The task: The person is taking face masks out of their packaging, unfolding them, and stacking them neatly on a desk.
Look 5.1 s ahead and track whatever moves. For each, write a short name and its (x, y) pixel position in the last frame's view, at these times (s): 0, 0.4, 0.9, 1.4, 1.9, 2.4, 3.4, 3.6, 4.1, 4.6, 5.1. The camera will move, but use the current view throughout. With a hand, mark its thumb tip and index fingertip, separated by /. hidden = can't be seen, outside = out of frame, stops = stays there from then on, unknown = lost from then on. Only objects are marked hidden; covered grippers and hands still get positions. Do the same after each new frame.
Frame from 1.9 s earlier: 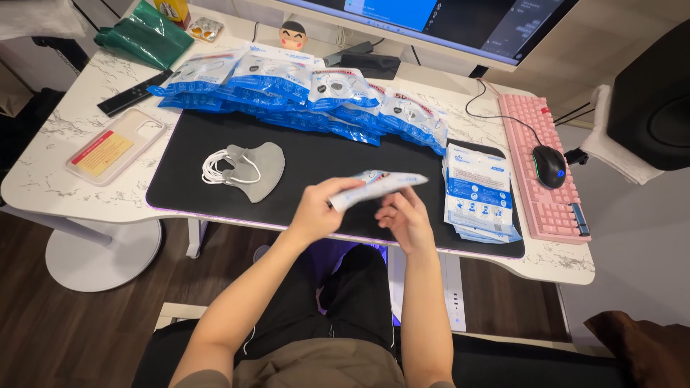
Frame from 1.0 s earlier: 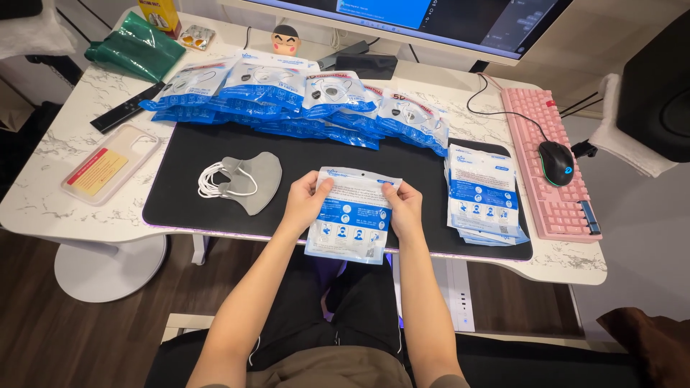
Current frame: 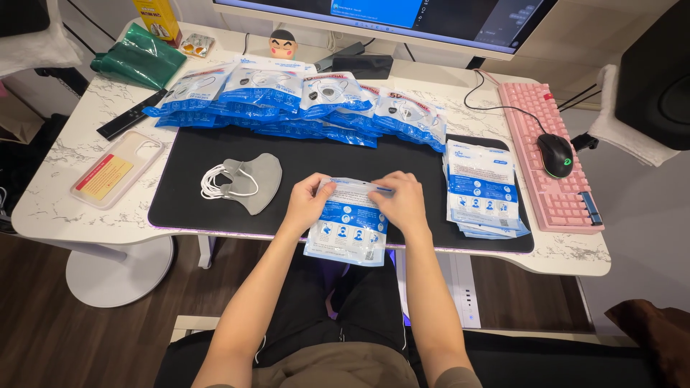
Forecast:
blue and white mask package: (348, 221) (345, 227) (344, 231) (342, 233) (347, 224) (361, 179) (223, 82) stops
left hand: (335, 184)/(338, 185) (335, 187)/(339, 184) (338, 189)/(340, 189) (343, 194)/(343, 191) (334, 185)/(335, 186) (347, 193)/(337, 179) (255, 141)/(258, 125) (266, 172)/(260, 155) (287, 180)/(259, 152) (284, 174)/(255, 149) (264, 171)/(251, 158)
right hand: (368, 195)/(370, 185) (357, 192)/(360, 193) (344, 189)/(344, 194) (344, 193)/(346, 185) (375, 191)/(379, 196) (400, 177)/(402, 173) (393, 181)/(391, 176) (388, 182)/(387, 177) (387, 183)/(384, 178) (386, 184)/(384, 178) (374, 184)/(375, 176)

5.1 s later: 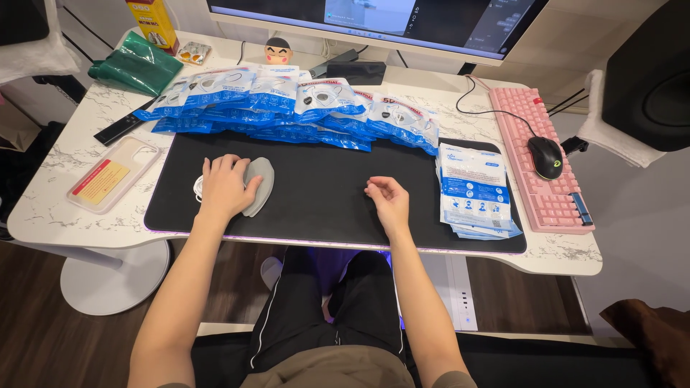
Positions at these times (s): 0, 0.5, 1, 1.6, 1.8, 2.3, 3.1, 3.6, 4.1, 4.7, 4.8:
gray face mask: (256, 184) (256, 184) (253, 180) (347, 197) (359, 205) (361, 197) (358, 193) (357, 194) (359, 193) hidden hidden
gray face mask: hidden hidden hidden (251, 182) (251, 182) (251, 182) (251, 182) (251, 182) (259, 180) (363, 198) (365, 198)
left hand: (261, 175)/(248, 163) (261, 176)/(248, 161) (244, 161)/(245, 153) (338, 181)/(341, 171) (354, 189)/(357, 180) (349, 183)/(348, 174) (253, 170)/(249, 161) (253, 170)/(248, 162) (247, 166)/(246, 164) (359, 183)/(359, 170) (362, 183)/(363, 171)
right hand: (370, 187)/(370, 179) (359, 189)/(357, 180) (361, 189)/(358, 181) (367, 191)/(356, 190) (361, 192)/(356, 192) (356, 191)/(357, 192) (358, 186)/(357, 188) (359, 188)/(360, 189) (360, 188)/(360, 185) (370, 183)/(364, 187) (376, 178)/(365, 185)

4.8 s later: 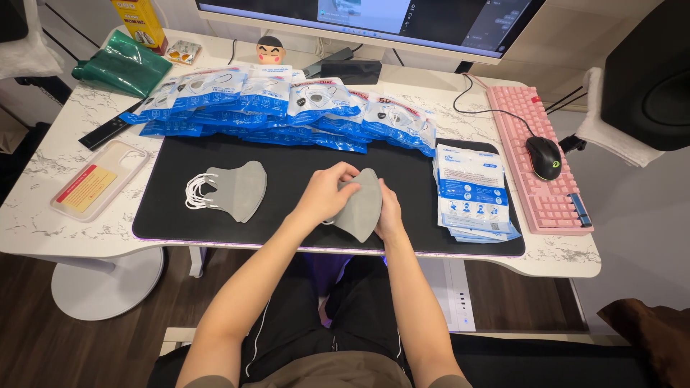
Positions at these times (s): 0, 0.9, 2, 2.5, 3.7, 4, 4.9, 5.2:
gray face mask: (237, 190) (237, 190) (237, 190) (247, 190) (362, 204) stops
left hand: (357, 187)/(357, 174) (321, 173)/(319, 166) (241, 176)/(237, 167) (236, 176)/(234, 175) (355, 185)/(356, 178) stops
right hand: (372, 181)/(360, 188) (356, 188)/(355, 188) (357, 188)/(354, 190) (356, 188)/(355, 190) (380, 178)/(363, 187) (362, 189)/(358, 190) stops

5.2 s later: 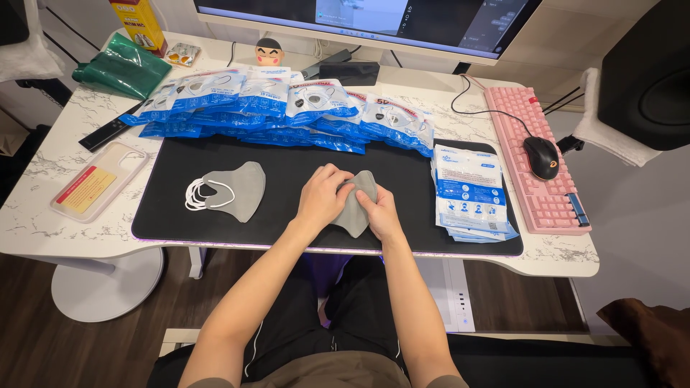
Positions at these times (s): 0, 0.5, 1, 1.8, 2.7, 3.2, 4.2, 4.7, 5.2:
gray face mask: (237, 190) (237, 190) (237, 190) (259, 176) (361, 203) (360, 202) (351, 201) stops
left hand: (352, 184)/(350, 179) (280, 170)/(279, 167) (238, 179)/(235, 170) (243, 166)/(244, 166) (354, 183)/(356, 175) (353, 184)/(357, 175) (247, 182)/(241, 170) (247, 183)/(239, 169) (243, 184)/(235, 174)

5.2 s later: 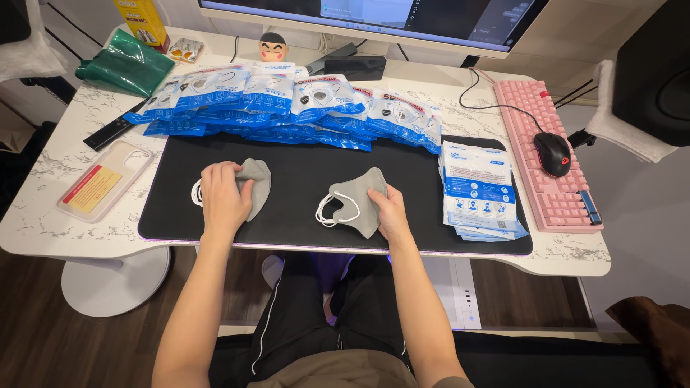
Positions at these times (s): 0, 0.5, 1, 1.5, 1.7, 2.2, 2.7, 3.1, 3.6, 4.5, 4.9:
gray face mask: (252, 185) (265, 178) (361, 198) (369, 203) (369, 203) (368, 201) (360, 200) (359, 199) (358, 201) hidden hidden
gray face mask: hidden hidden (245, 189) (245, 189) (245, 189) (245, 189) (245, 189) (245, 189) (250, 189) (365, 201) (372, 203)
left hand: (248, 182)/(240, 171) (257, 177)/(251, 175) (353, 182)/(355, 170) (364, 185)/(364, 175) (363, 185)/(362, 174) (362, 186)/(363, 175) (263, 173)/(269, 162) (251, 176)/(244, 167) (245, 174)/(240, 170) (360, 176)/(359, 176) (364, 177)/(361, 179)
right hand: (367, 188)/(364, 188) (368, 188)/(365, 188) (371, 189)/(367, 190) (378, 179)/(371, 186) (372, 187)/(367, 184) (368, 187)/(365, 183) (367, 186)/(364, 183) (366, 187)/(364, 183) (367, 188)/(364, 183) (369, 189)/(366, 184) (383, 178)/(368, 177)

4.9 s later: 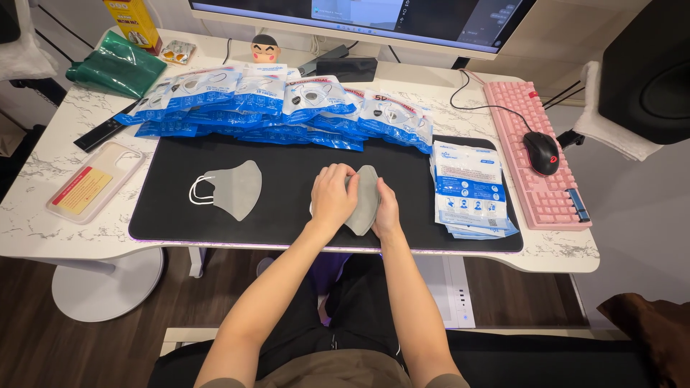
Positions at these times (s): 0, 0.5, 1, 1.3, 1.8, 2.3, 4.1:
gray face mask: (235, 189) (235, 189) (235, 189) (235, 189) (242, 184) (342, 194) (354, 195)
left hand: (355, 176)/(353, 178) (354, 177)/(348, 177) (256, 168)/(258, 168) (241, 175)/(233, 167) (235, 169)/(233, 167) (339, 173)/(340, 169) unknown
right hand: (374, 178)/(359, 177) (359, 187)/(357, 179) (358, 186)/(357, 176) (359, 186)/(357, 178) (359, 186)/(356, 178) (361, 189)/(358, 181) (361, 182)/(354, 180)

